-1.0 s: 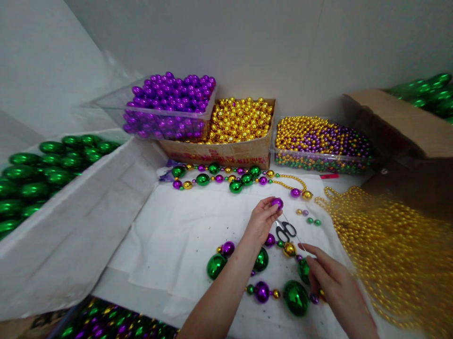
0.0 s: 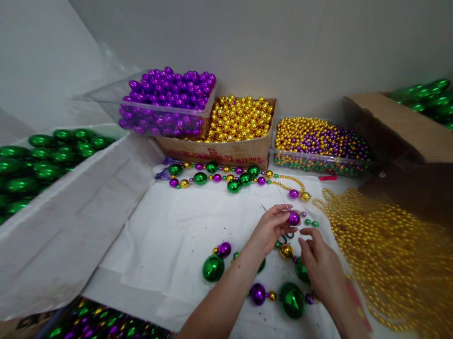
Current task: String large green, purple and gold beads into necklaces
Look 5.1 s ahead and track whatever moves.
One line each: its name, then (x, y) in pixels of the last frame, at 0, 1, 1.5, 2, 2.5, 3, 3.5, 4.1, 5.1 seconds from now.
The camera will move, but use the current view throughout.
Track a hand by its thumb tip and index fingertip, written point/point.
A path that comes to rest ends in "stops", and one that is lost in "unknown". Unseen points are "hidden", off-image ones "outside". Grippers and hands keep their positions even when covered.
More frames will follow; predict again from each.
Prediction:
medium purple bead: (294, 218) (334, 240) (336, 258) (338, 275) (338, 275) (338, 275) hidden hidden (315, 248)
small green bead: (308, 222) (308, 222) (308, 222) (303, 216) (298, 211) (294, 205) (282, 203) (281, 201) (310, 225)
long beading needle: (282, 218) hidden hidden hidden (331, 226) (314, 228) (303, 238) (301, 236) (310, 217)
left hand: (289, 213)/(290, 209) (333, 267)/(333, 238) (320, 304)/(303, 270) (312, 235)/(310, 231) (320, 227)/(324, 226) (293, 202)/(297, 207) (280, 201)/(284, 200) (279, 200)/(282, 199) (310, 207)/(312, 209)
right hand: (300, 240)/(299, 236) (342, 229)/(338, 226) unknown

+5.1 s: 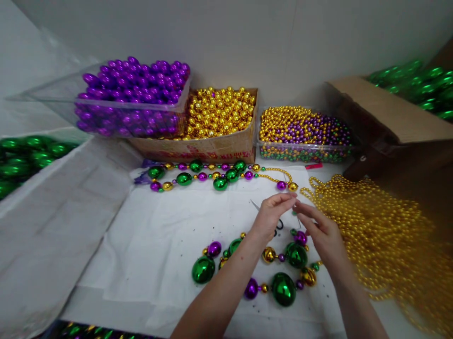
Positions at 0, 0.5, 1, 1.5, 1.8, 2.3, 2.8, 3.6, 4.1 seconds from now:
medium purple bead: (301, 239) (312, 238) (312, 246) hidden hidden hidden hidden hidden hidden
small green bead: (295, 217) (315, 231) hidden hidden hidden hidden hidden hidden hidden
medium gold bead: (292, 186) (295, 187) (279, 187) (260, 193) (258, 193) (259, 195) (265, 197) (287, 223) (292, 224)
long beading needle: (295, 209) (330, 174) (302, 205) (280, 223) (278, 225) (278, 226) (279, 222) (282, 209) (287, 213)
left hand: (294, 200)/(296, 201) (297, 192)/(301, 185) (276, 183)/(279, 185) (254, 190)/(259, 190) (253, 191)/(257, 191) (254, 194)/(257, 192) (262, 199)/(263, 189) (291, 227)/(290, 215) (289, 220)/(293, 216)
right hand: (299, 216)/(295, 210) (323, 213)/(316, 211) (315, 229)/(307, 223) (294, 254)/(287, 243) (293, 256)/(286, 245) (294, 257)/(286, 246) (294, 251)/(287, 243) (291, 239)/(292, 238) (291, 234)/(294, 237)

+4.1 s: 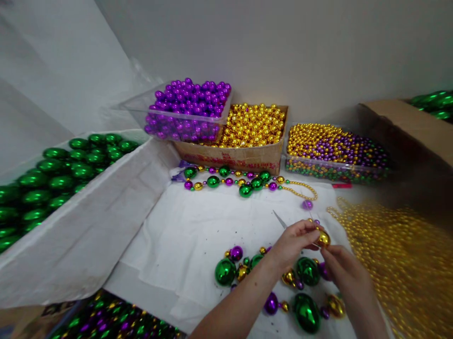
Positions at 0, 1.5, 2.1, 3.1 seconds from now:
long beading needle: (316, 227) (434, 208) (439, 232) outside
left hand: (321, 234)/(323, 232) (328, 235)/(334, 240) (319, 237)/(327, 240) (305, 239)/(306, 243)
right hand: (320, 250)/(321, 254) (352, 224)/(352, 224) (374, 231)/(374, 236) (400, 239)/(396, 244)

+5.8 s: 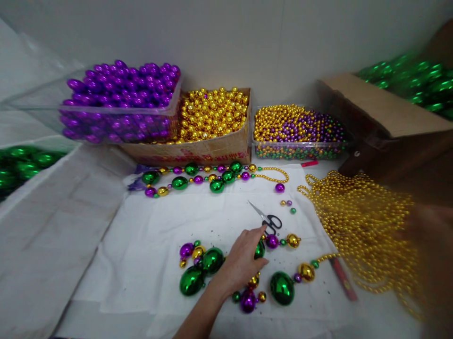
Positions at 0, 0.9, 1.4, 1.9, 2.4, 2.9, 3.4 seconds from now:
small purple bead: (290, 202) (277, 194) (262, 196) (262, 196) (296, 218) hidden hidden
long beading needle: hidden (300, 210) (277, 222) (276, 222) (287, 203) hidden hidden
left hand: (265, 262)/(268, 227) (277, 192)/(281, 193) (260, 194)/(262, 192) (263, 198)/(262, 192) (296, 208)/(293, 208) (285, 209)/(285, 208) (221, 187)/(210, 184)

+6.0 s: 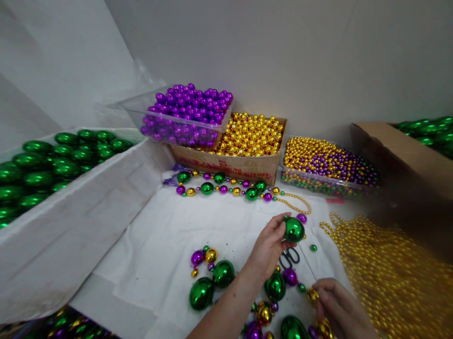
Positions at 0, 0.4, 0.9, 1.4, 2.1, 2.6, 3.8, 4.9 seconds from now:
medium gold bead: (314, 295) (314, 295) (314, 295) (314, 295) (322, 273) (327, 279) (284, 272) (284, 272)
small purple bead: hidden hidden (332, 301) hidden hidden (346, 279) (296, 275) (296, 275)
large green bead: (293, 230) (313, 245) (321, 261) (350, 295) (346, 261) (358, 274) (311, 274) (311, 274)
partly strung bead necklace: (264, 309) (264, 309) (264, 309) (285, 311) (272, 314) (274, 317) (257, 316) (257, 316)
long beading needle: hidden (321, 258) (328, 226) (403, 189) outside outside (375, 228) hidden
left hand: (286, 226)/(290, 217) (309, 230)/(314, 230) (346, 230)/(356, 237) (349, 277)/(352, 245) (328, 286)/(328, 252) (336, 296)/(328, 276) (301, 238)/(303, 240) (307, 243)/(312, 241)

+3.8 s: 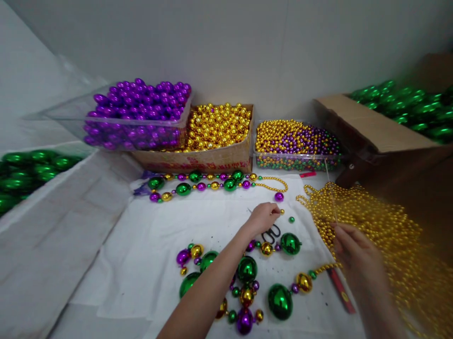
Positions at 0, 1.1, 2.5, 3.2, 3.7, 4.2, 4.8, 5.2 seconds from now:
small gold bead: (282, 212) hidden (265, 207) (292, 226) (309, 240) (293, 245) (292, 249) (290, 244)
medium purple bead: (279, 197) (279, 197) (279, 197) (279, 197) (281, 196) (263, 199) (262, 201) (268, 204)
long beading needle: (331, 191) hidden (285, 233) (295, 234) (302, 224) (281, 226) stops
left hand: (277, 215)/(280, 216) (284, 219)/(289, 215) (264, 208)/(266, 203) (287, 221)/(288, 212) (285, 199)/(282, 192) (260, 192)/(266, 198) (257, 194)/(266, 201) (264, 199)/(272, 201)
right hand: (335, 230)/(334, 226) (320, 247)/(318, 240) (305, 264)/(299, 257) (301, 250)/(298, 247) (312, 252)/(308, 249) (298, 257)/(295, 255) (298, 263)/(295, 260) (293, 257)/(291, 256)

